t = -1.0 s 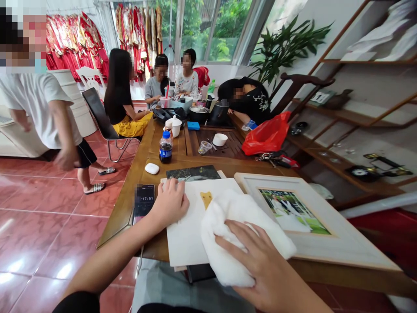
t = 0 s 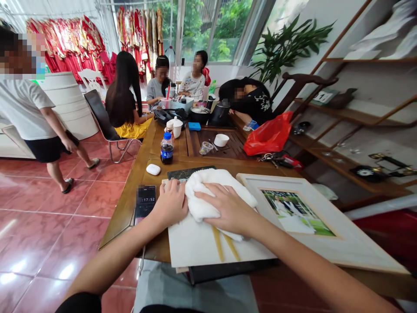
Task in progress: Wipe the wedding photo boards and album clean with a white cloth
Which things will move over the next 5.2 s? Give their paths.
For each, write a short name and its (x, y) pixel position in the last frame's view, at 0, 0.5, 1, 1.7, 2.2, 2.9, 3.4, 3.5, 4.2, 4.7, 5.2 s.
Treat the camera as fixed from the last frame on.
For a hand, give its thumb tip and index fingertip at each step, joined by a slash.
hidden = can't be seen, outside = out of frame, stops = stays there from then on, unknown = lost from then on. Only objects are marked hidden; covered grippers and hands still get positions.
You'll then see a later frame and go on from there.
white cloth: (218, 197) (216, 188) (232, 189) (261, 234) (255, 239) (233, 215) (222, 196) (219, 196) (221, 198) (226, 229) (202, 239)
right hand: (204, 216)/(193, 195) (200, 200)/(194, 183) (223, 198)/(218, 183) (256, 263)/(240, 235) (239, 275)/(224, 242) (217, 235)/(208, 210) (206, 213)/(197, 192) (206, 214)/(196, 193) (203, 224)/(194, 202) (214, 270)/(196, 234) (181, 304)/(171, 248)

